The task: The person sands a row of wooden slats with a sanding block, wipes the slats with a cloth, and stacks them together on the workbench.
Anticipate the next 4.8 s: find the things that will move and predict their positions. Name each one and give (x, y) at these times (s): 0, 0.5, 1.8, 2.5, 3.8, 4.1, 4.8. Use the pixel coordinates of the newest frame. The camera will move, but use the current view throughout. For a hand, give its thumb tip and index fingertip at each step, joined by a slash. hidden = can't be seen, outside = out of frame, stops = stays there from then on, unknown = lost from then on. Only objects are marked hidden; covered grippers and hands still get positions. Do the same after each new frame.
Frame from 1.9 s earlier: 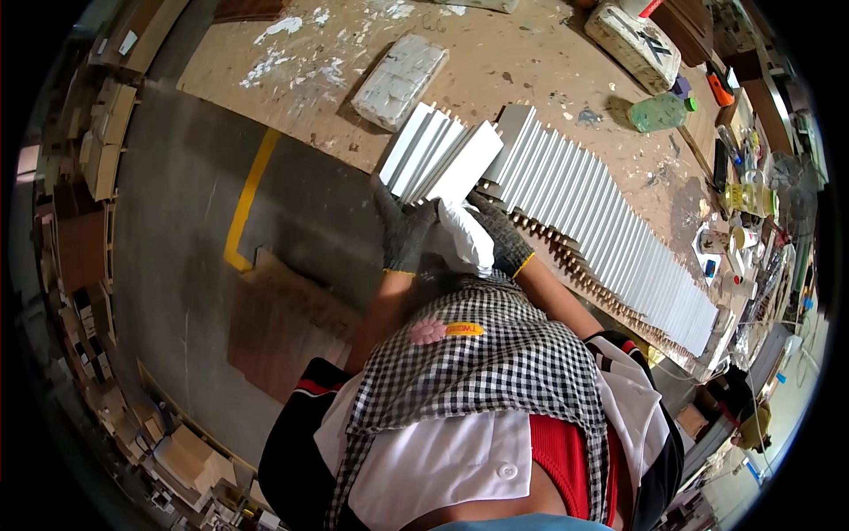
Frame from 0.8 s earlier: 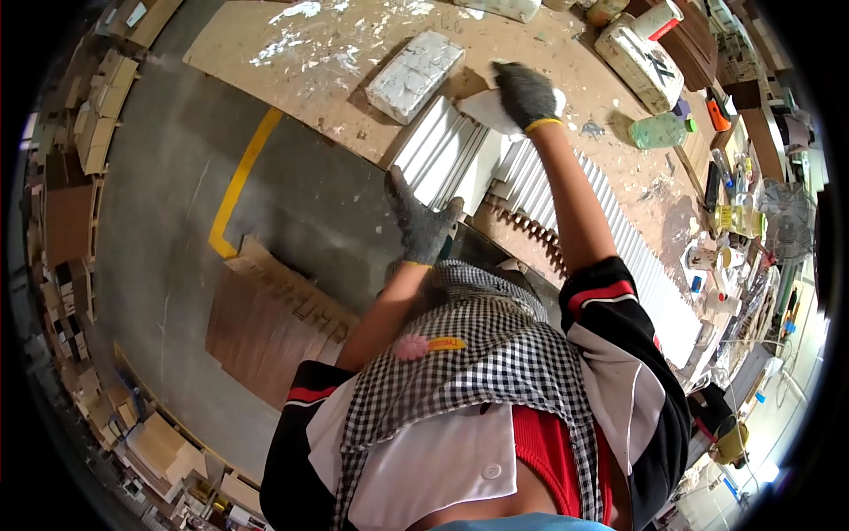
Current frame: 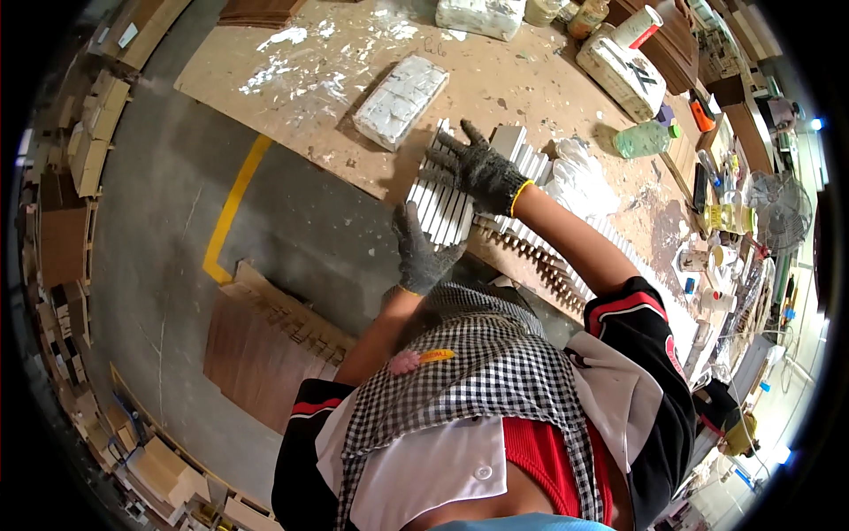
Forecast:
white wiping cloth: (580, 182) (580, 182) (580, 182) (578, 173) (497, 203) (462, 268) (444, 226)
gray wrapped block: (401, 101) (397, 97) (382, 83) stops
bunch of white slats: (443, 196) (437, 176) (411, 148) stops
bunch of white slats: hidden hidden hidden (498, 165) (434, 233) (446, 202) (435, 185)
left hand: (466, 244)/(410, 203) (446, 221)/(404, 172) (383, 168)/(385, 166) (494, 220)/(479, 174) (420, 238)/(422, 233) (408, 235)/(427, 237) (391, 237)/(403, 230)
right hand: (462, 186)/(418, 168) (426, 138)/(395, 113) (444, 115)/(434, 97) (564, 185)/(577, 165) (463, 227)/(463, 196) (453, 288)/(438, 272) (435, 276)/(419, 253)

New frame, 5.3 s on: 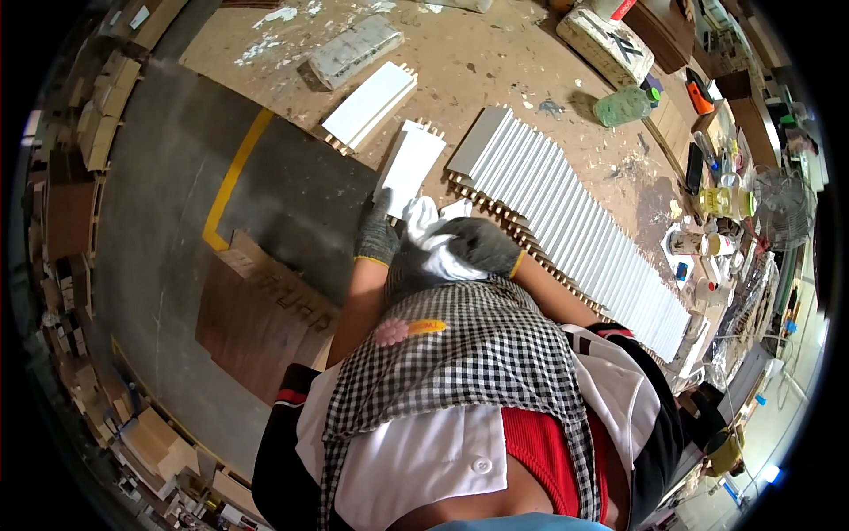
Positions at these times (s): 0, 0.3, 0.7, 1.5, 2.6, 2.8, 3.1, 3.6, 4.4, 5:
white wiping cloth: (435, 239) (489, 180) (383, 186) (572, 157) (561, 184) (565, 185) (565, 185) (575, 180) (437, 136) (434, 172)
bunch of white slats: (409, 166) (399, 173) (420, 152) (354, 108) (382, 86) (361, 100) stops
white slat with dowels: hidden hidden hidden hidden hidden hidden (478, 136) (444, 144) (421, 165) (426, 140)
left hand: (387, 191)/(389, 190) (398, 211)/(371, 189) (410, 204)/(396, 183) (325, 127)/(332, 121) (374, 126)/(360, 54) (465, 171)/(475, 129) (464, 178)/(475, 161) (418, 167)/(420, 152) (364, 173)/(401, 163) (378, 170)/(386, 163)
right hand: (452, 244)/(434, 238) (498, 162)/(500, 147) (391, 219)/(378, 193) (584, 173)/(585, 160) (563, 193)/(580, 181) (569, 191)/(584, 181) (568, 192)/(584, 182) (590, 184)/(611, 165) (427, 146)/(430, 127) (443, 169)/(436, 155)

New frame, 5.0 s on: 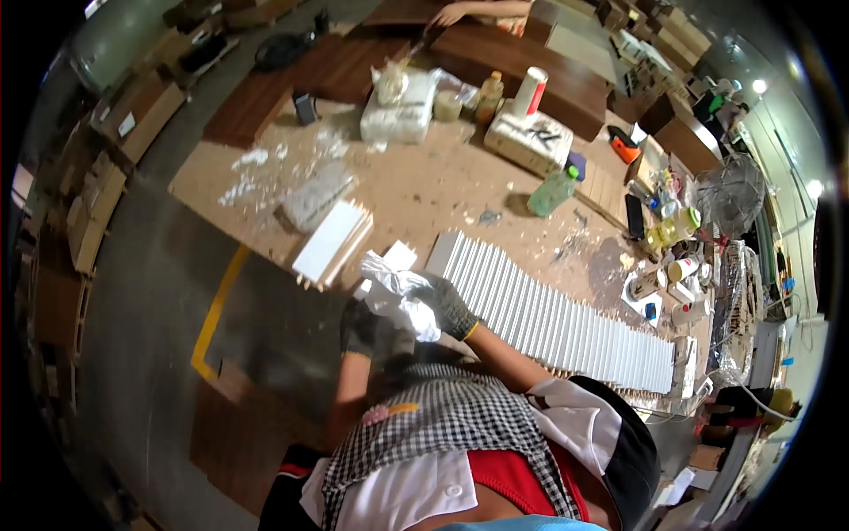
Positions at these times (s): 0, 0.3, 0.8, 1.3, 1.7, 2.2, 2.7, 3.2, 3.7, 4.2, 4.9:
white wiping cloth: (399, 295) (392, 253) (387, 302) (392, 346) (413, 351) (434, 357) (430, 351) (468, 334) (469, 340) (472, 334) (523, 311)
white slat with dowels: (393, 265) (380, 282) (388, 265) (380, 274) (385, 269) (415, 314) (421, 298) (325, 232) (328, 223) (333, 224) (324, 235)
left hand: (354, 297)/(360, 290) (353, 302)/(360, 292) (336, 289)/(361, 279) (340, 294)/(358, 284) (396, 299)/(377, 276) (350, 310)/(373, 319) (405, 340)/(382, 282) (337, 272)/(299, 238) (334, 254)/(300, 227) (334, 264)/(303, 226) (441, 312)/(453, 289)
right hand: (407, 291)/(400, 280) (397, 274)/(396, 254) (400, 299)/(391, 286) (394, 353)/(385, 343) (421, 363)/(414, 350) (429, 327)/(417, 321) (425, 335)/(409, 320) (469, 308)/(457, 290) (478, 308)/(464, 295) (484, 302)/(469, 293) (556, 291)/(538, 278)

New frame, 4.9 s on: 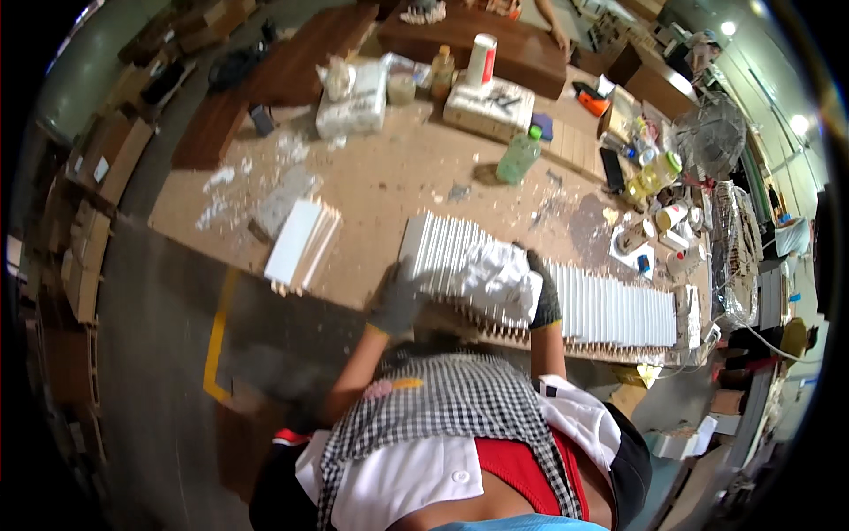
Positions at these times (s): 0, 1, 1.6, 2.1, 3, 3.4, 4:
white wiping cloth: (501, 280) (513, 263) (407, 236) (409, 236) (529, 132) (566, 178) (532, 153)
green plastic bottle: (519, 157) (519, 157) (519, 157) (519, 157) (515, 159) (561, 139) (530, 182)
bunch of white slats: (415, 252) (415, 241) (396, 269) (396, 275) (405, 254) stops
left hand: (422, 295)/(429, 269) (419, 279)/(400, 255) (404, 288)/(382, 269) (405, 283)/(389, 271) (403, 290)/(377, 272) stops
right hand: (531, 254)/(511, 244) (527, 255)/(522, 240) (394, 256)/(388, 234) (396, 269)/(390, 247) (521, 136)/(526, 127) (558, 155)/(556, 146) (530, 162)/(533, 151)

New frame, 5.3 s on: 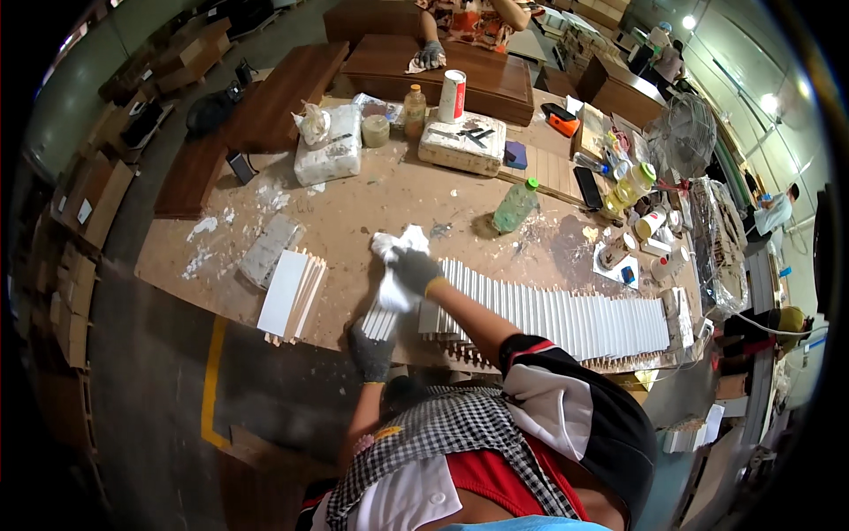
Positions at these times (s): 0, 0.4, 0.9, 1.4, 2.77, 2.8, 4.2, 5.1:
white wiping cloth: (398, 263) (371, 315) (391, 284) (419, 306) (444, 247) (445, 247) (492, 274) (344, 325)
bunch of white slats: (385, 311) (395, 290) (386, 311) (369, 306) (369, 310) (369, 311) (407, 245) (407, 245)
left hand: (387, 328)/(368, 322) (380, 334)/(371, 318) (393, 331)/(367, 318) (375, 331)/(361, 325) (371, 345)/(334, 320) (371, 345)/(335, 321) (402, 308)/(361, 275) (350, 337)/(328, 325)
right hand: (392, 266)/(394, 252) (376, 350)/(361, 324) (387, 279)/(394, 265) (442, 293)/(426, 281) (458, 235)/(459, 224) (459, 235)/(462, 224) (501, 271)/(500, 255) (360, 367)/(343, 349)

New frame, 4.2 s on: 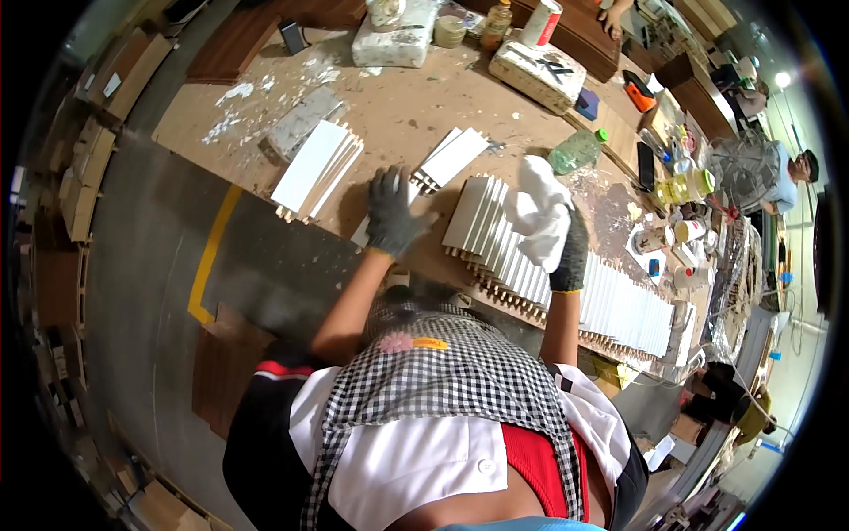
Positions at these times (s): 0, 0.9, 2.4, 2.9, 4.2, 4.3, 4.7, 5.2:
white wiping cloth: (540, 212) (367, 216) (381, 238) (463, 204) (474, 260) (476, 261) (491, 273) (498, 273)
white slat with dowels: (386, 212) (388, 200) (389, 201) (373, 215) (391, 203) (408, 192) (450, 154) (457, 150)
left hand: (433, 216)/(401, 168) (369, 230)/(348, 212) (382, 240)/(354, 217) (349, 233)/(365, 228) (388, 238)/(358, 212) (400, 227)/(372, 198) (444, 180)/(423, 151) (449, 181)/(428, 147)
right hand: (551, 213)/(555, 197) (370, 265)/(357, 241) (395, 260)/(385, 253) (481, 206)/(482, 193) (495, 270)/(485, 261) (497, 273)/(488, 268) (515, 288)/(503, 271) (520, 291)/(512, 276)

